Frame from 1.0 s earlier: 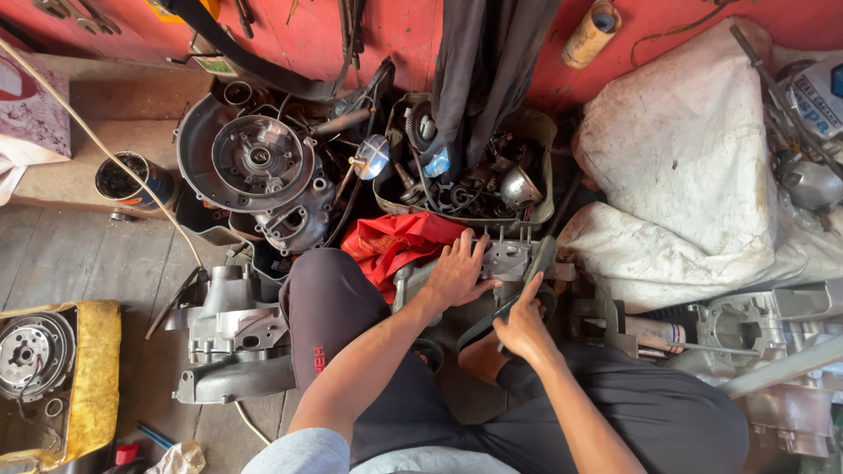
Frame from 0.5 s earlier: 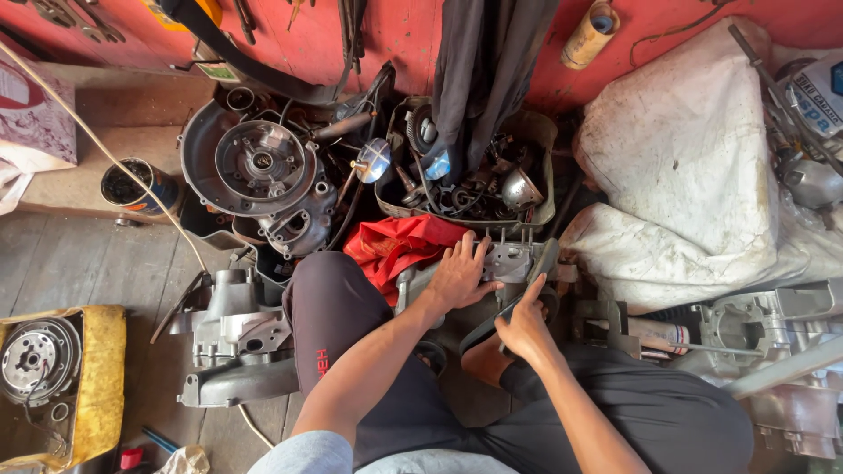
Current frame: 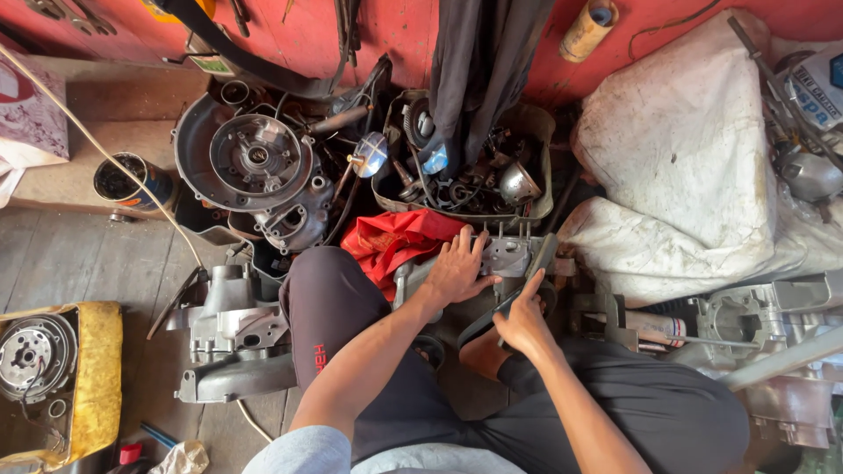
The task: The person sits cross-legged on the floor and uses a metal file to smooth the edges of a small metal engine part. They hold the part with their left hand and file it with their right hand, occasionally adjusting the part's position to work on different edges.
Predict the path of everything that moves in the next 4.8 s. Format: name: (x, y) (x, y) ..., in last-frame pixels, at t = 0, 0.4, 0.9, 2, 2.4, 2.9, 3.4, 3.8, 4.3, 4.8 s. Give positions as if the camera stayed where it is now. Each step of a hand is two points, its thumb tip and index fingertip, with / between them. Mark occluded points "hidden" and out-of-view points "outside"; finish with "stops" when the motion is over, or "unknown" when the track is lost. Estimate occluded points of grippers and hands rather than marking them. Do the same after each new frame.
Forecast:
right hand: (496, 316)/(542, 270) (496, 311)/(545, 266) (491, 316)/(538, 269) (493, 314)/(539, 270) (492, 316)/(538, 269) (499, 307)/(545, 263) (491, 322)/(536, 274) (495, 323)/(533, 276) (518, 283)/(549, 264) (528, 293)/(535, 279)

